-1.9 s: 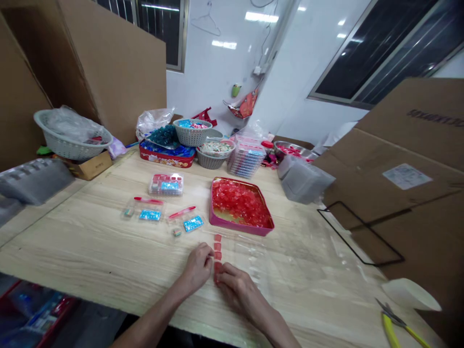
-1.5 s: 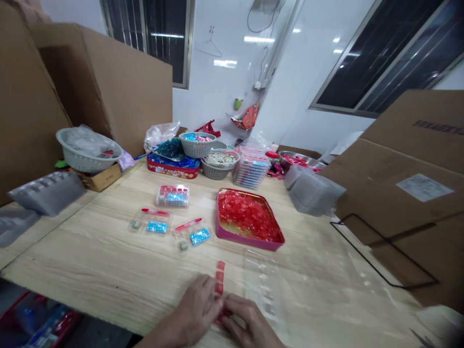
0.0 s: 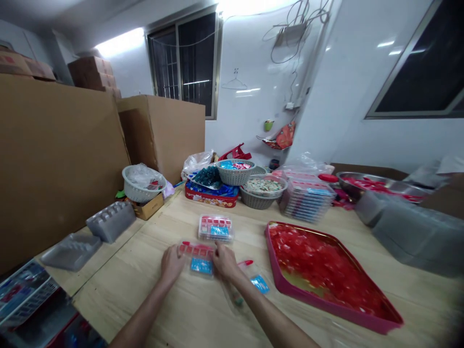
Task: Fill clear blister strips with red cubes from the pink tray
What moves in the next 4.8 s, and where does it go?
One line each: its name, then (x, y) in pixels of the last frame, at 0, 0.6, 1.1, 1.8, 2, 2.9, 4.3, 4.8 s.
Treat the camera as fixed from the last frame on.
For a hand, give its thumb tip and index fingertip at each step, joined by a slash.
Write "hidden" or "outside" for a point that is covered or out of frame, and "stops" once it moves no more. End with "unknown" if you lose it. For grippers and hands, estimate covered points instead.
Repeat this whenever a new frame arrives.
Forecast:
clear blister strip with red cubes: (197, 250) (216, 218) stops
blister tray with red pen and blue beads: (198, 265) (218, 228) stops
blister tray with red pen and blue beads: (248, 284) (248, 284) (250, 280) outside outside (259, 340) stops
left hand: (180, 254)/(181, 253) (202, 220)/(200, 218) (262, 303)/(253, 270) outside outside outside outside outside
right hand: (216, 253)/(213, 250) (231, 218)/(230, 212) (327, 284)/(318, 281) outside outside outside (327, 338)/outside (323, 338)/outside

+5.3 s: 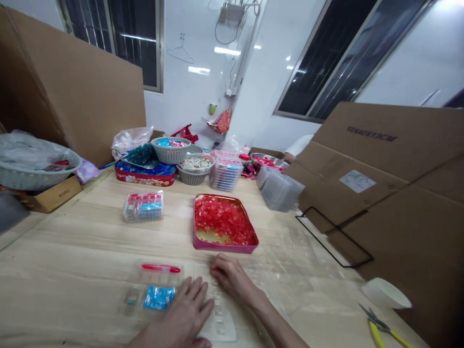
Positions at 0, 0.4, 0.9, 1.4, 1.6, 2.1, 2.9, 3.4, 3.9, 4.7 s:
clear blister strip: (215, 304) (216, 298) (213, 307) (214, 305) (215, 307) (216, 302) (214, 304) (212, 293) stops
small red cube: hidden hidden (218, 257) (218, 281) (219, 281) (212, 278) stops
left hand: outside/(216, 301) (200, 313)/(213, 302) (213, 258)/(215, 267) (216, 277)/(217, 281) (214, 279)/(219, 284) (209, 278)/(216, 275) (210, 296)/(217, 286) (208, 286)/(213, 292) (200, 307)/(211, 294) (210, 299)/(215, 309)
right hand: (213, 271)/(213, 278) (235, 237)/(228, 238) (225, 256)/(222, 259) (225, 286)/(219, 292) (231, 280)/(225, 284) (227, 233)/(223, 233) (225, 281)/(219, 290) (224, 233)/(217, 232) (223, 297)/(216, 299) (213, 231)/(208, 232)

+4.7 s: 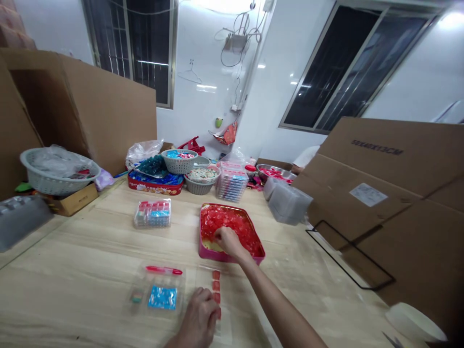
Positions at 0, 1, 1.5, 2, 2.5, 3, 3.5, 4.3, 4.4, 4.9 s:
small red cube: hidden hidden (219, 297) (222, 312) (222, 315) (218, 313) (214, 315) (216, 326) (207, 306) (210, 310)
left hand: (215, 310)/(220, 320) (219, 298)/(217, 285) (214, 310)/(220, 286) (221, 323)/(221, 314) (223, 315)/(220, 310) (219, 319)/(217, 308) (217, 315)/(215, 309) (214, 322)/(214, 315) (211, 306)/(209, 302) (211, 307)/(209, 302)
right hand: (218, 241)/(214, 241) (219, 297)/(222, 296) (222, 303)/(220, 307) (225, 312)/(231, 315) (223, 301)/(224, 310) (224, 308)/(222, 320) (232, 301)/(230, 301) (225, 297)/(222, 305) (223, 300)/(221, 305) (219, 305)/(221, 322)

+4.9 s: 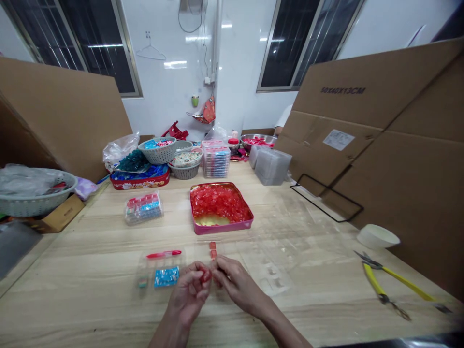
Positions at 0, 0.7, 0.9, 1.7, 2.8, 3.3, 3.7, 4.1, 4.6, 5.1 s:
clear blister strip: (215, 263) (213, 266) (211, 267) (206, 267) hidden hidden hidden (215, 270) stops
small red cube: (206, 276) (196, 268) (195, 273) (187, 265) hidden hidden hidden (214, 253) (215, 289) (219, 286)
left hand: (206, 274)/(204, 271) (201, 271)/(192, 248) (201, 276)/(191, 245) (191, 268)/(191, 246) unknown
right hand: (212, 270)/(217, 283) (208, 258)/(211, 258) (200, 268)/(198, 267) (200, 257)/(206, 259) (282, 149)/(287, 154) unknown

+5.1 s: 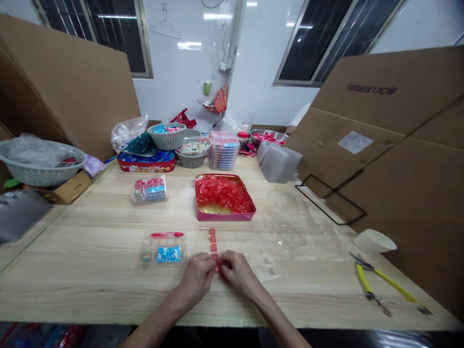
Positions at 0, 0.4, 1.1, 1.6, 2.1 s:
clear blister strip: (214, 251) (214, 253) (202, 277) (162, 238) (165, 240)
left hand: (214, 267)/(218, 275) (211, 270)/(216, 277) (186, 306)/(198, 294) (147, 234)/(151, 237) (144, 243)/(146, 242)
right hand: (225, 266)/(219, 270) (225, 267)/(217, 270) (222, 264)/(211, 254) (180, 236)/(184, 239) (184, 236)/(186, 239)

